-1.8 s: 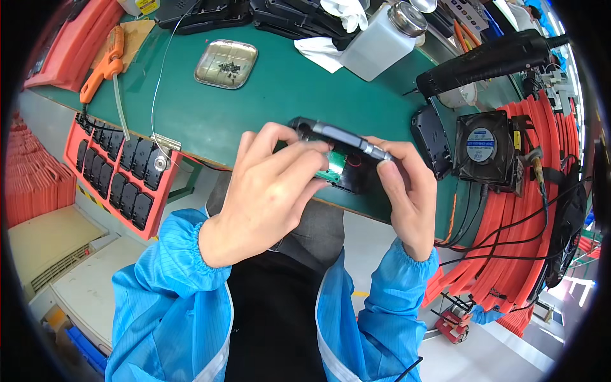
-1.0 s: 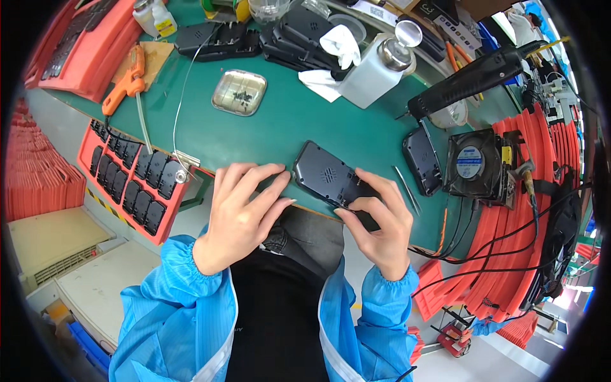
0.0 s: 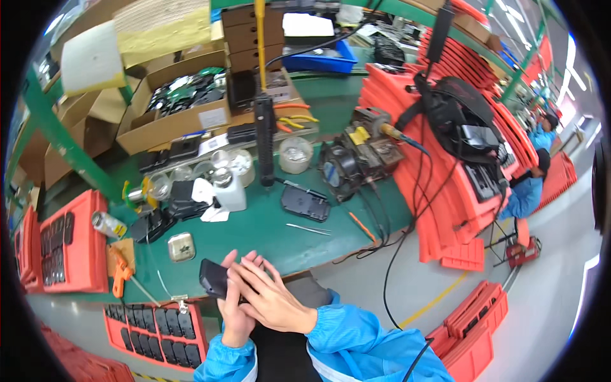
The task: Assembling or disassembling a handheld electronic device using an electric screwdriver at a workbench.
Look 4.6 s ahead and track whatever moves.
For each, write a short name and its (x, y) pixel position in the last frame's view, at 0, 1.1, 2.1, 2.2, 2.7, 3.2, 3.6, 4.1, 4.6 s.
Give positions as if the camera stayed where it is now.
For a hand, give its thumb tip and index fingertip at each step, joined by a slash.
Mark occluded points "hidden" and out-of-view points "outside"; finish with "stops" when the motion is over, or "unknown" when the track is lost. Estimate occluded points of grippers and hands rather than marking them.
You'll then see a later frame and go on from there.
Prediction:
black handheld electronic device: (218, 280) (206, 280) (201, 247) (205, 247) (236, 238) (266, 244) (254, 256) stops
left hand: (229, 276)/(230, 253) (215, 275)/(209, 254) (177, 251)/(211, 224) (186, 250)/(215, 226) (220, 228)/(218, 220) (226, 246)/(240, 236) (213, 252)/(233, 238) (207, 253)/(229, 239) (208, 255)/(230, 242)
right hand: (243, 296)/(235, 271) (334, 257)/(332, 258) (227, 269)/(232, 256) (233, 268)/(234, 256) (235, 267)/(235, 248) (260, 251)/(253, 240) (242, 258)/(239, 242) (238, 265)/(234, 245) (239, 267)/(235, 248)

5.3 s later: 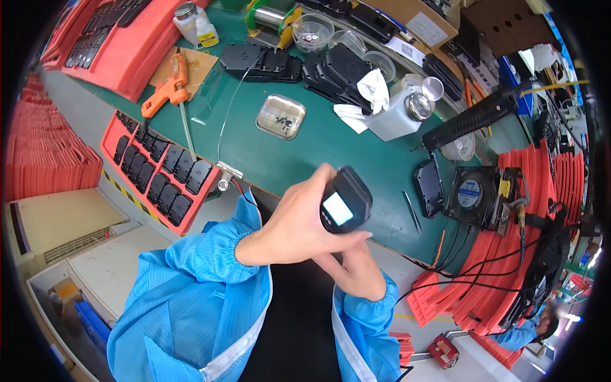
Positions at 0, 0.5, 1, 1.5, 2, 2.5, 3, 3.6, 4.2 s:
black handheld electronic device: (345, 202) (348, 239) (337, 188) (344, 191) (339, 188) stops
black electric screwdriver: (472, 119) (472, 119) (472, 119) (472, 116) (418, 134) (329, 97) (407, 104) (460, 257) (375, 104)
left hand: (357, 233)/(350, 180) (353, 273)/(365, 215) (346, 223)/(344, 162) (337, 212)/(351, 173) (335, 210)/(351, 170) (328, 199)/(343, 173) (338, 203)/(351, 172) (334, 161)/(334, 143) (336, 204)/(350, 171)
right hand: (315, 250)/(319, 244) (335, 258)/(350, 239) (354, 254)/(362, 247) (479, 118)/(487, 117) (529, 198)/(476, 89) (454, 117)/(342, 36) (527, 135)/(450, 56) (521, 250)/(494, 233) (370, 67)/(373, 56)

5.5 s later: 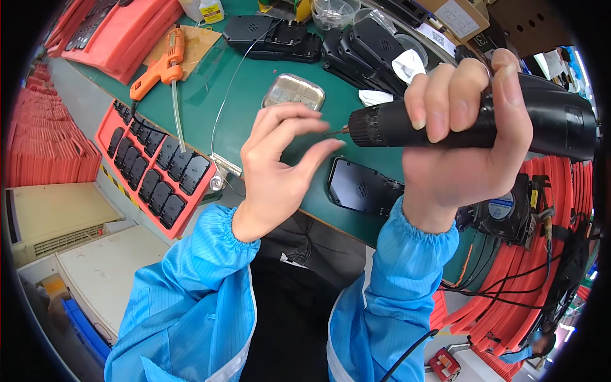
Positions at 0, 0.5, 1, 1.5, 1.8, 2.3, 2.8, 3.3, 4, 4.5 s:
black electric screwdriver: (473, 119) (485, 175) (465, 175) (458, 172) (461, 172) (448, 158) (439, 148) (459, 145) (414, 101) (456, 187)
left hand: (332, 144)/(322, 133) (337, 163)/(347, 147) (336, 172)/(337, 163) (335, 174)/(338, 164) (341, 179)/(346, 154) (345, 220)/(354, 183) (348, 217)/(352, 185) (346, 218)/(366, 178) (348, 201)/(359, 158) (333, 170)/(337, 151)
right hand: (518, 93)/(490, 43) (547, 171)/(533, 120) (542, 189)/(524, 127) (526, 190)/(512, 125) (528, 185)/(511, 121) (493, 142)/(473, 87) (430, 107)/(440, 98) (521, 120)/(500, 88) (460, 65)/(444, 34) (551, 225)/(541, 140)

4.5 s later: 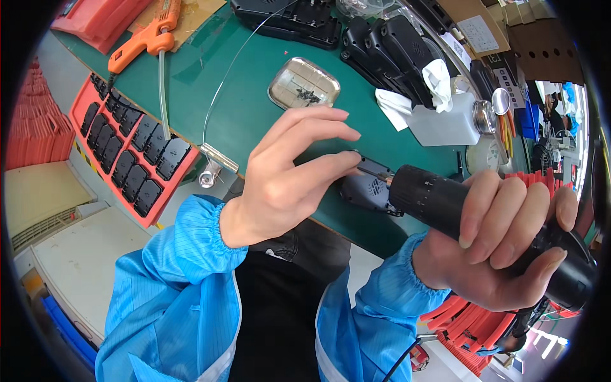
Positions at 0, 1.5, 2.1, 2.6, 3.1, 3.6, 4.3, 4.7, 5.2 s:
black electric screwdriver: (492, 227) (467, 248) (491, 253) (454, 91) (499, 229) (488, 233) (482, 230) (486, 235) (496, 214)
left hand: (343, 173)/(355, 155) (340, 203)/(383, 165) (349, 208)/(385, 166) (349, 210)/(380, 165) (354, 186)/(356, 163) (347, 179)/(354, 168) (344, 179)/(357, 168) (347, 188)/(366, 168) (353, 212)/(377, 167)
right hand: (559, 275)/(567, 208) (459, 259)/(491, 208) (532, 272)/(548, 215) (457, 45)/(447, 20) (567, 263)/(569, 220) (553, 277)/(562, 222) (549, 266)/(559, 204) (544, 274)/(560, 215) (538, 211)/(544, 167)

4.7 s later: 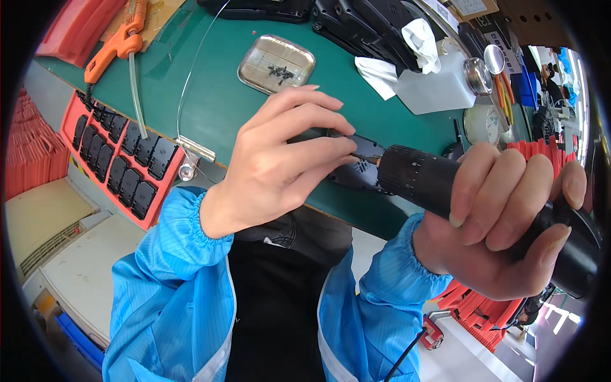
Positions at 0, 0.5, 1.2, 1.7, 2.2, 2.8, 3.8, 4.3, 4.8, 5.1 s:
black electric screwdriver: (492, 208) (501, 183) (492, 155) (473, 94) (435, 65) (490, 197) (485, 195) stops
left hand: (334, 165)/(351, 141) (344, 191)/(364, 140) (345, 188)/(362, 139) (343, 190)/(369, 138) (344, 185)/(362, 143) (330, 152)/(334, 128) (325, 158)/(334, 144) stops
right hand: (563, 255)/(577, 181) (550, 178)/(552, 126) (504, 120)/(506, 93) (540, 84)/(524, 39) (481, 30)/outside (576, 241)/(578, 179) (567, 242)/(573, 178) (567, 241)/(574, 168) (563, 244)/(570, 180) (562, 246)/(570, 183)

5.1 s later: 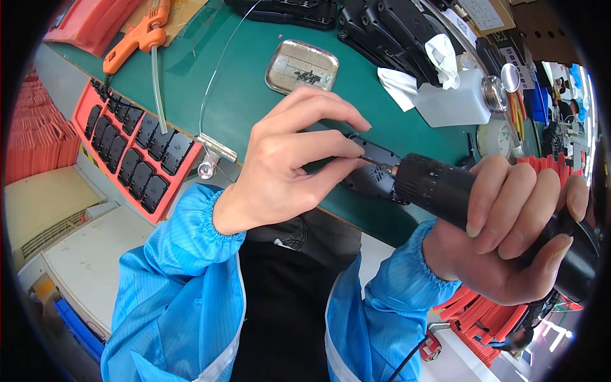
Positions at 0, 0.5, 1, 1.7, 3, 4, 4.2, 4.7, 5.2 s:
black electric screwdriver: (495, 212) (492, 220) (492, 258) (483, 245) (511, 253) (468, 50) (494, 80) (493, 86) (527, 161)
left hand: (346, 164)/(355, 152) (350, 172)/(366, 154) (353, 195)/(388, 149) (351, 197)/(387, 150) (360, 203)/(390, 153) (359, 198)/(385, 155) (357, 188)/(366, 154) (318, 90)/(315, 72) (326, 111)/(335, 97)
right hand: (564, 259)/(574, 201) (551, 270)/(564, 207) (537, 309)/(556, 253) (521, 280)/(543, 223) (483, 235)/(520, 204) (432, 1)/outside (477, 25)/(492, 17) (519, 46)/(515, 24) (564, 149)/(569, 108)

